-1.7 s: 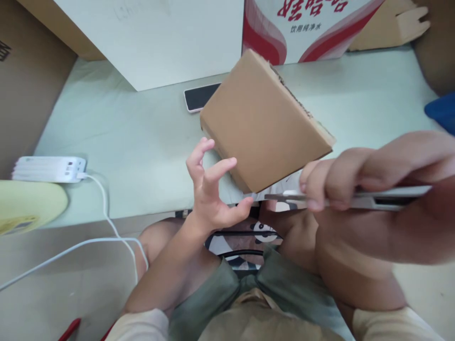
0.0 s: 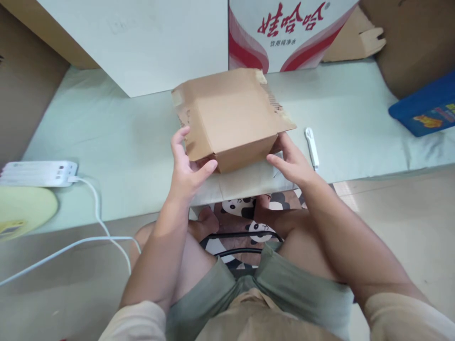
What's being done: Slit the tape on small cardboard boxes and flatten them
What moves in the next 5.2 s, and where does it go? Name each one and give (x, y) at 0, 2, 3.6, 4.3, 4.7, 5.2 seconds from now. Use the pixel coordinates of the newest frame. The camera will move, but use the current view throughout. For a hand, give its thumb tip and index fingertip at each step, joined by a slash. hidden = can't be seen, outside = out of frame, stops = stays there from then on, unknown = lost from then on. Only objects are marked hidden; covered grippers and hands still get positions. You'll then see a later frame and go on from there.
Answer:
small brown cardboard box: (233, 118) (204, 148) (354, 42) stops
left hand: (218, 164)/(190, 128) (148, 145)/(159, 135) (172, 147)/(157, 164) (209, 188)/(191, 213) (199, 225)/(188, 250) (198, 234)/(186, 256)
right hand: (266, 156)/(262, 132) (271, 148)/(279, 150) unknown

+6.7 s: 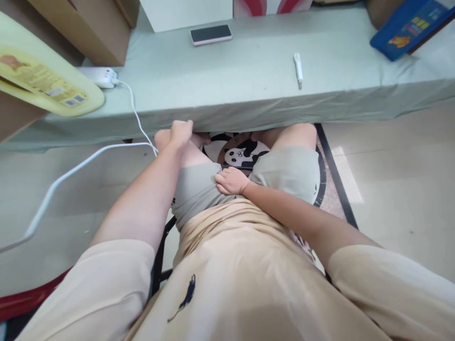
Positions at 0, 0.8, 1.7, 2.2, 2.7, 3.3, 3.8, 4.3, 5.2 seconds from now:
small taped cardboard box: (89, 28) (89, 28) (89, 28) outside (223, 34) outside outside outside (225, 17)
left hand: (193, 123)/(188, 127) (189, 64)/(182, 66) (80, 11)/(72, 1) (152, 10)/outside (257, 55)/(261, 39) (217, 45)/(222, 6) outside outside unknown
right hand: (217, 186)/(219, 183) (192, 74)/(202, 79) (183, 71)/(196, 73) (193, 53)/(208, 63) outside outside/(243, 7) outside/(240, 7) outside/(246, 14) (230, 30)/(222, 30)

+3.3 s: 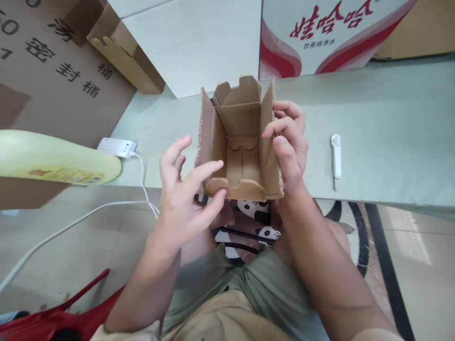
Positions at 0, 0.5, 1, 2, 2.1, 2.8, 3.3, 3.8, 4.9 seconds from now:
small taped cardboard box: (240, 142) (245, 145) (241, 153) (235, 151) (235, 150) (236, 149) (237, 149) (240, 146) (243, 146)
left hand: (220, 188)/(226, 163) (240, 145)/(228, 63) (264, 127)/(244, 112) unknown
right hand: (278, 140)/(260, 143) (279, 137)/(259, 133) (281, 135)/(265, 141) (246, 143)/(236, 140) (247, 143)/(237, 142) (252, 141)/(243, 144) (252, 144)/(242, 144) (251, 139)/(245, 140) (244, 152)/(241, 149)

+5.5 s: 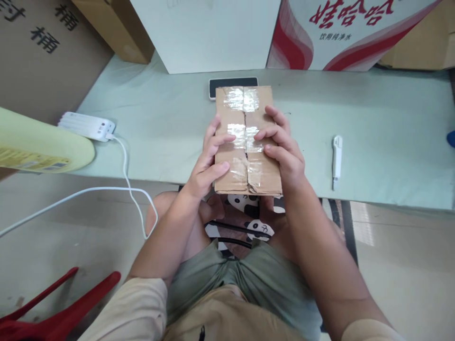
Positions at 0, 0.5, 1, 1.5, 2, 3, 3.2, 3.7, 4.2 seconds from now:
small taped cardboard box: (247, 140) (238, 138) (218, 131) (234, 129) (225, 124) (233, 128) (239, 131) (240, 140) (238, 142)
left hand: (228, 168)/(234, 140) (218, 163)/(222, 145) unknown
right hand: (262, 143)/(254, 140) (274, 129)/(273, 113) (254, 138)/(255, 134) (261, 135)/(263, 120) (256, 139)/(257, 130) (261, 149)/(253, 123) (270, 144)/(256, 126) (270, 139)/(256, 142) (278, 131)/(272, 128)

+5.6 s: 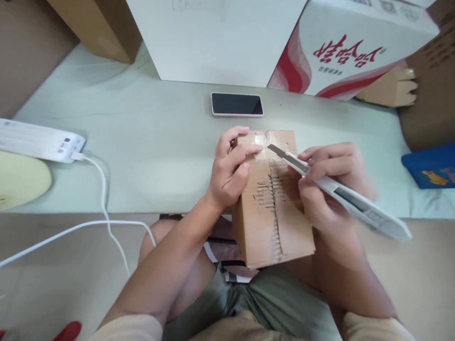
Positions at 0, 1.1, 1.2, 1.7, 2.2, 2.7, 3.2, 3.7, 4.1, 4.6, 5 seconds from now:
white utility knife: (340, 192) (306, 190) (306, 190) (307, 192) (302, 190) (302, 189) (299, 191) (302, 192) (306, 195) (307, 200) (306, 204)
right hand: (295, 178)/(302, 184) (279, 178)/(283, 168) (279, 177)/(283, 168) (281, 181)/(284, 172) (278, 180)/(279, 170) (276, 179)/(278, 171) (275, 179)/(273, 172) (277, 180)/(276, 173) (280, 181)/(281, 178) (282, 183)/(283, 182) (287, 186)/(285, 189)

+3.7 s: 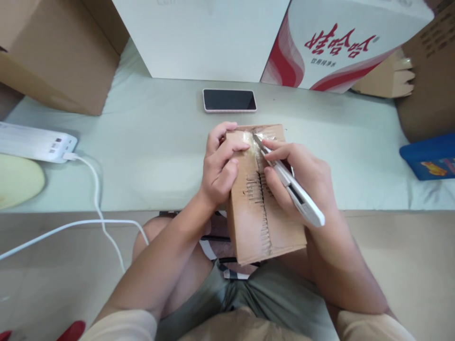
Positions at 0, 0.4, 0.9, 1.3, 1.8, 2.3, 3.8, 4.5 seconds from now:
white utility knife: (291, 185) (295, 188) (297, 192) (296, 196) (302, 194) (298, 195) (354, 232) (297, 227)
small taped cardboard box: (264, 194) (266, 194) (266, 194) (266, 195) (267, 195) (266, 195) (270, 194) (274, 194)
left hand: (237, 164)/(247, 151) (238, 163)/(248, 150) (239, 165)/(248, 151) (239, 166)/(248, 152) (238, 168)/(248, 152) (239, 168)/(248, 153) (242, 171)/(247, 149) (259, 191)/(268, 182)
right hand: (266, 173)/(264, 166) (269, 173)/(268, 170) (270, 175)/(270, 174) (276, 179)/(272, 181) (275, 178)/(275, 179) (273, 182)/(268, 180) (312, 179)/(305, 203) (276, 194)/(273, 208)

